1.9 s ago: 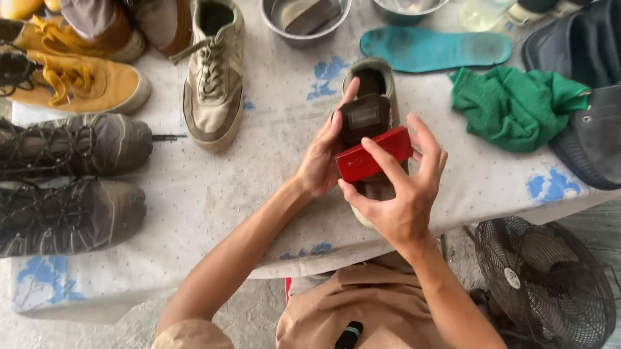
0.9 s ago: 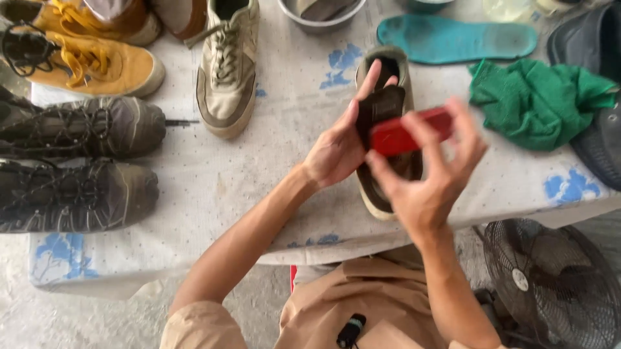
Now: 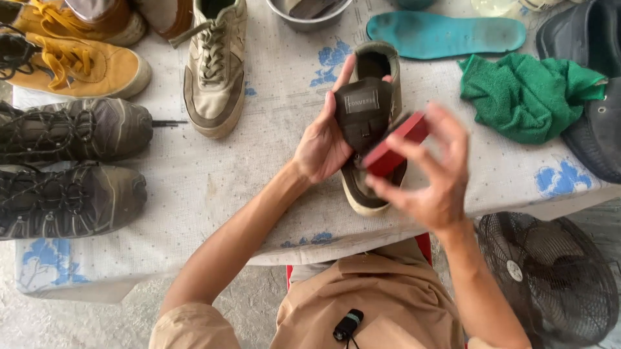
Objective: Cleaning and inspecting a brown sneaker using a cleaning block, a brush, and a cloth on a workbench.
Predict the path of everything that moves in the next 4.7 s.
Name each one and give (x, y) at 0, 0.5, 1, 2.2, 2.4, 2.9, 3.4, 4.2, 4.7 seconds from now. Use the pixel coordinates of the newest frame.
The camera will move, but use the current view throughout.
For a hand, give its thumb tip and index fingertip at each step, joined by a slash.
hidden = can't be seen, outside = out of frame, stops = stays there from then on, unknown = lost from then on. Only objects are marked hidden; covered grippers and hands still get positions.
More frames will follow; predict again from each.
brown unlaced sneaker: (372, 128) (370, 129) (370, 134) (370, 145) (367, 156) (371, 156) (376, 149) (373, 133) (373, 134)
red shoe brush: (396, 144) (405, 134) (401, 92) (358, 115) (353, 127) (364, 126) (384, 126) (413, 128) (398, 129)
left hand: (330, 90)/(350, 56) (332, 93)/(352, 57) (336, 92)/(356, 58) (297, 87)/(360, 64) (293, 85)/(360, 58) (292, 88)/(366, 62) (291, 90)/(377, 71) (370, 116)/(383, 77) (363, 103)/(391, 103)
right hand: (369, 172)/(393, 136) (383, 167)/(397, 131) (377, 146)/(384, 99) (322, 145)/(347, 98) (331, 138)/(356, 96) (341, 141)/(372, 99) (350, 144)/(394, 106) (376, 165)/(403, 125) (390, 169)/(386, 131)

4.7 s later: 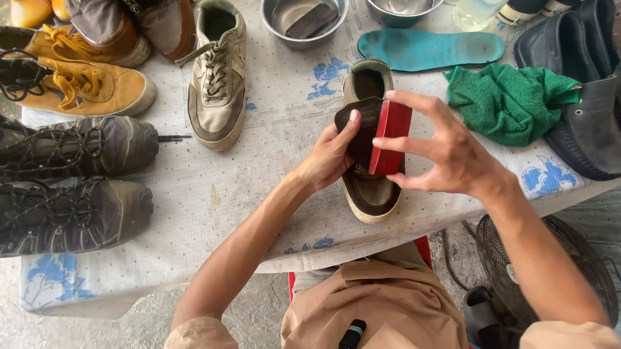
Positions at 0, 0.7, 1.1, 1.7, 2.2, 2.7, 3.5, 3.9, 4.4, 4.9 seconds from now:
brown unlaced sneaker: (367, 142) (369, 153) (364, 123) (359, 123) (359, 125) (367, 161) (368, 149) (367, 148) (367, 167) (351, 131)
red shoe brush: (390, 137) (387, 108) (377, 130) (368, 143) (366, 149) (381, 103) (368, 113) (361, 117) (359, 132) (359, 144)
left hand: (356, 113)/(383, 113) (343, 106)/(366, 84) (342, 106)/(365, 83) (344, 106)/(365, 82) (343, 109)/(365, 79) (339, 105)/(366, 78) (311, 98)/(367, 78) (307, 97)/(362, 73) (291, 98)/(361, 84) (301, 101)/(373, 89)
right hand: (385, 174)/(379, 138) (378, 156)/(375, 116) (362, 166)/(361, 119) (357, 175)/(351, 135) (350, 174)/(353, 135) (352, 139)/(377, 93) (335, 138)/(363, 93) (328, 146)/(353, 101) (341, 156)/(362, 111) (343, 165)/(364, 119)

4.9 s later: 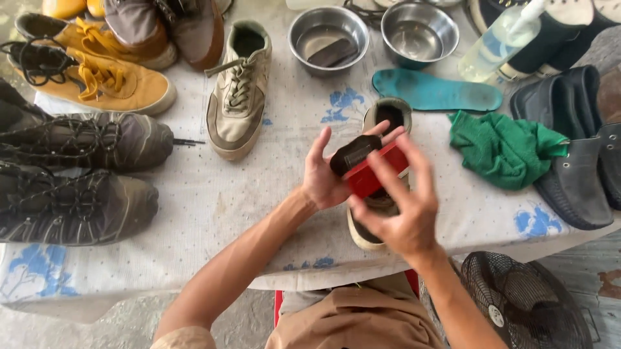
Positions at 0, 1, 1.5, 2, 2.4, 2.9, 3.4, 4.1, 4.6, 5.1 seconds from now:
brown unlaced sneaker: (367, 155) (374, 169) (372, 153) (378, 183) (373, 171) (369, 151) (378, 180) (374, 160) (376, 161) (379, 171)
red shoe brush: (377, 168) (412, 150) (388, 163) (371, 155) (405, 133) (370, 168) (397, 149) (382, 177) (397, 167) (420, 157)
left hand: (325, 121)/(391, 119) (322, 120)/(392, 119) (330, 123)/(394, 121) (357, 132)/(388, 113) (328, 120)/(386, 112) (313, 117)/(379, 102) (322, 120)/(390, 113) (321, 122)/(388, 112) (344, 140)/(390, 113) (351, 144)/(384, 135)
right hand: (359, 186)/(386, 145) (374, 175)/(406, 138) (361, 185)/(388, 148) (346, 172)/(372, 132) (361, 156)/(395, 118) (348, 187)/(371, 153) (364, 170)/(397, 132) (357, 193)/(386, 157) (368, 189)/(396, 153) (380, 184)/(410, 148)

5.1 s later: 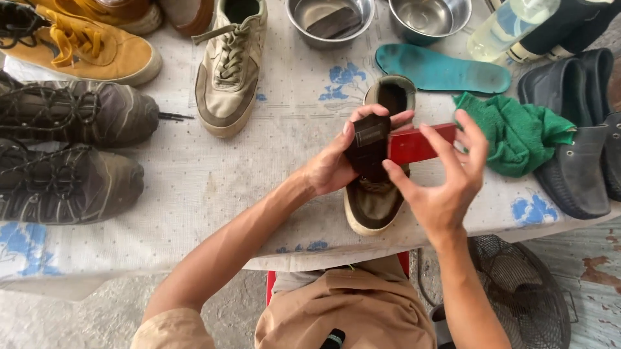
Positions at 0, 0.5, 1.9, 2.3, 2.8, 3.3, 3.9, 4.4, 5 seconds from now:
brown unlaced sneaker: (376, 157) (374, 157) (370, 155) (372, 151) (371, 154) (361, 153) (347, 187) (358, 164) (360, 171)
red shoe brush: (422, 143) (413, 145) (459, 124) (446, 146) stops
green cloth: (517, 134) (517, 134) (517, 134) (517, 134) (494, 121) (428, 146) (359, 142) (385, 128) (374, 155)
left hand: (348, 127)/(384, 118) (341, 133)/(374, 121) (324, 116)/(361, 110) (337, 120)/(390, 94) (347, 110)/(402, 97) (345, 99)/(383, 84) (302, 94)/(393, 109) (302, 100)/(357, 63) (305, 108)/(355, 72)
right hand: (377, 171)/(411, 134) (376, 175)/(407, 134) (494, 134)/(464, 113) (468, 154)/(481, 134) (491, 140)/(502, 116) (432, 169)/(459, 143) (336, 147)/(340, 115) (407, 112)/(406, 97) (353, 149)/(379, 133)

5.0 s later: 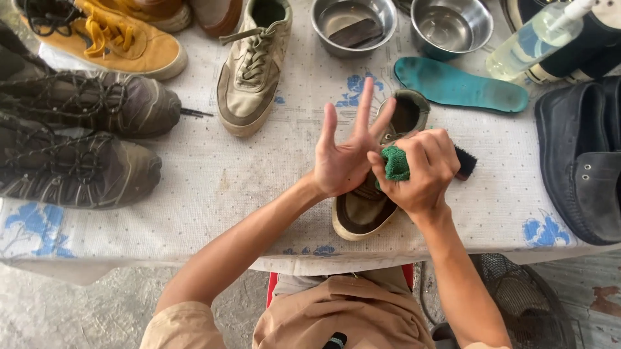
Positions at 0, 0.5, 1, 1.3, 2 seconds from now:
brown unlaced sneaker: (375, 179) (387, 161) stops
green cloth: (394, 163) (442, 145) (433, 162) (412, 156) (463, 138)
left hand: (326, 114)/(376, 83) (401, 170)/(384, 89) (400, 152)/(381, 93) (395, 147)/(378, 90) (407, 164)/(378, 93)
right hand: (369, 157)/(396, 143) (493, 87)/(459, 115) (484, 122)/(440, 114) (426, 148)/(420, 117) (539, 93)/(504, 89)

